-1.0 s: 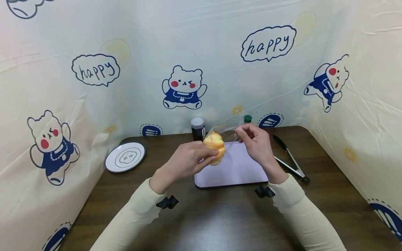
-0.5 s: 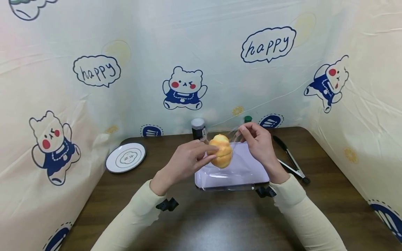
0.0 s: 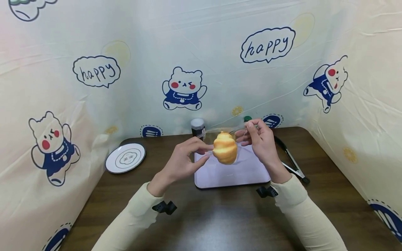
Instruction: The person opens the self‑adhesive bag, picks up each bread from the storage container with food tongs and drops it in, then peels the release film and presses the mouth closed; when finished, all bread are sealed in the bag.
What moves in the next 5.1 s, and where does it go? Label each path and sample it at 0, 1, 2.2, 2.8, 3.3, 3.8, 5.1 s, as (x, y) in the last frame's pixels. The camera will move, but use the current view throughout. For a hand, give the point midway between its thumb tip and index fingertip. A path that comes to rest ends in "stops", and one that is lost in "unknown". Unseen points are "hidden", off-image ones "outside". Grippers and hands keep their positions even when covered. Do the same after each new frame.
clear self-adhesive plastic bag: (225, 148) (225, 148) (214, 159) stops
light golden croissant bread: (225, 149) (227, 150) (215, 163) stops
left hand: (205, 155) (200, 147) (201, 141) (205, 144) stops
right hand: (240, 125) (241, 126) (209, 140) (205, 143) (206, 143) (205, 144) (209, 142)

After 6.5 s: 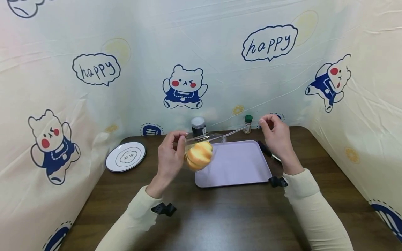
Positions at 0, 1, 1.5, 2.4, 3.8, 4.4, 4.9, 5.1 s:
clear self-adhesive plastic bag: (201, 150) (196, 155) (190, 156) (191, 157) (203, 161) (201, 157) (216, 155) (218, 156)
light golden croissant bread: (200, 155) (198, 148) (193, 150) (194, 150) (205, 156) (209, 150) (213, 145) (217, 147)
darker golden croissant bread: hidden (185, 155) (181, 158) (182, 159) (192, 161) hidden hidden hidden
thin release film strip: (230, 134) (242, 131) (272, 129) (295, 165) (306, 180) stops
left hand: (179, 136) (173, 132) (170, 133) (172, 133) (184, 136) (178, 134) (182, 135) (184, 136)
right hand: (256, 121) (272, 120) (283, 119) (279, 150) (212, 149) (216, 140) (223, 133) (224, 132)

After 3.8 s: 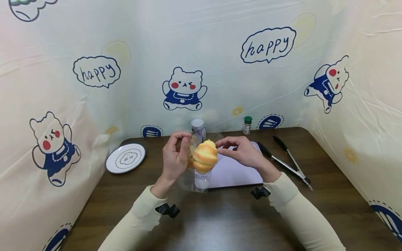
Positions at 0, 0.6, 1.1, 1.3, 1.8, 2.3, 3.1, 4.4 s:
clear self-adhesive plastic bag: (202, 162) (201, 158) (216, 156) (218, 157) (226, 156) (223, 158) (216, 155) (208, 158)
light golden croissant bread: (205, 157) (208, 151) (213, 146) (216, 148) (222, 147) (221, 147) (212, 149) (208, 153)
left hand: (183, 137) (178, 136) (181, 136) (184, 137) (194, 149) (193, 147) (189, 143) (187, 145)
right hand: (211, 150) (216, 141) (222, 134) (223, 133) (227, 129) (227, 129) (222, 134) (218, 142)

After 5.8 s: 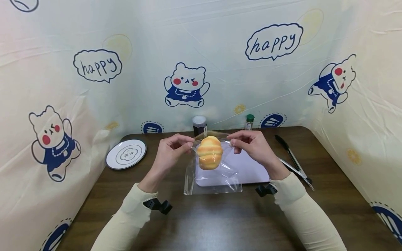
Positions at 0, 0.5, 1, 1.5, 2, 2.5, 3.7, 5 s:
clear self-adhesive plastic bag: (212, 164) (213, 166) (215, 159) (214, 152) (217, 154) (214, 156) (208, 162) (209, 160)
light golden croissant bread: (210, 153) (209, 153) (211, 153) (213, 153) (217, 158) (219, 162) (211, 170) (216, 165)
darker golden croissant bread: hidden hidden hidden hidden hidden (205, 157) (201, 157) (201, 166)
left hand: (186, 142) (186, 143) (189, 145) (192, 146) (203, 149) (197, 142) (201, 144) (195, 139)
right hand: (224, 140) (225, 141) (223, 138) (225, 132) (223, 131) (220, 137) (206, 165) (221, 148)

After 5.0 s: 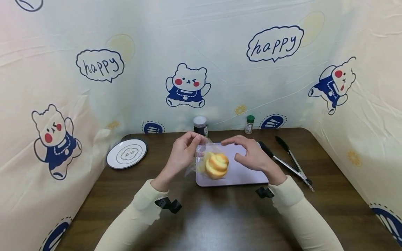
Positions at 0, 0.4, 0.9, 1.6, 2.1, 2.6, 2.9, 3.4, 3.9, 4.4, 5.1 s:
clear self-adhesive plastic bag: (210, 160) (211, 160) (222, 164) (227, 154) (216, 152) (211, 151) (210, 151) (210, 150) (214, 146) (214, 148) (215, 159)
light golden croissant bread: (217, 165) (217, 166) (220, 166) (222, 158) (211, 153) (205, 155) (203, 154) (206, 151) (210, 149) (212, 150) (212, 156)
darker golden croissant bread: (202, 166) (201, 165) (233, 162) (237, 158) (223, 156) (220, 158) (218, 159) (215, 161) (222, 154) (224, 155) (222, 168)
left hand: (197, 138) (197, 139) (200, 149) (194, 151) (191, 141) (191, 135) (192, 135) (184, 134) (186, 135) (188, 138) (181, 138)
right hand: (222, 148) (217, 153) (224, 141) (232, 133) (231, 135) (220, 145) (216, 147) (225, 138) (231, 136) (228, 137) (234, 138)

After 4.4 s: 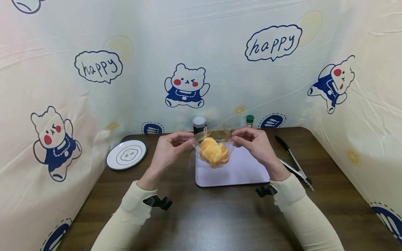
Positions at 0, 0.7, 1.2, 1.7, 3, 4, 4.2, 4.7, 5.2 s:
clear self-adhesive plastic bag: (212, 149) (213, 160) (213, 157) (214, 159) (222, 170) (226, 163) (228, 160) (227, 162) (209, 163)
light golden croissant bread: (211, 151) (210, 156) (209, 155) (211, 156) (214, 175) (219, 164) (223, 162) (221, 163) (203, 161)
darker golden croissant bread: (222, 155) (221, 168) (220, 165) (223, 168) (232, 172) (238, 166) (241, 162) (240, 167) (212, 174)
left hand: (187, 139) (180, 139) (179, 142) (181, 142) (211, 156) (190, 163) (189, 162) (193, 161) (182, 148)
right hand: (227, 138) (233, 138) (234, 142) (234, 142) (220, 146) (229, 138) (232, 137) (233, 136) (228, 139)

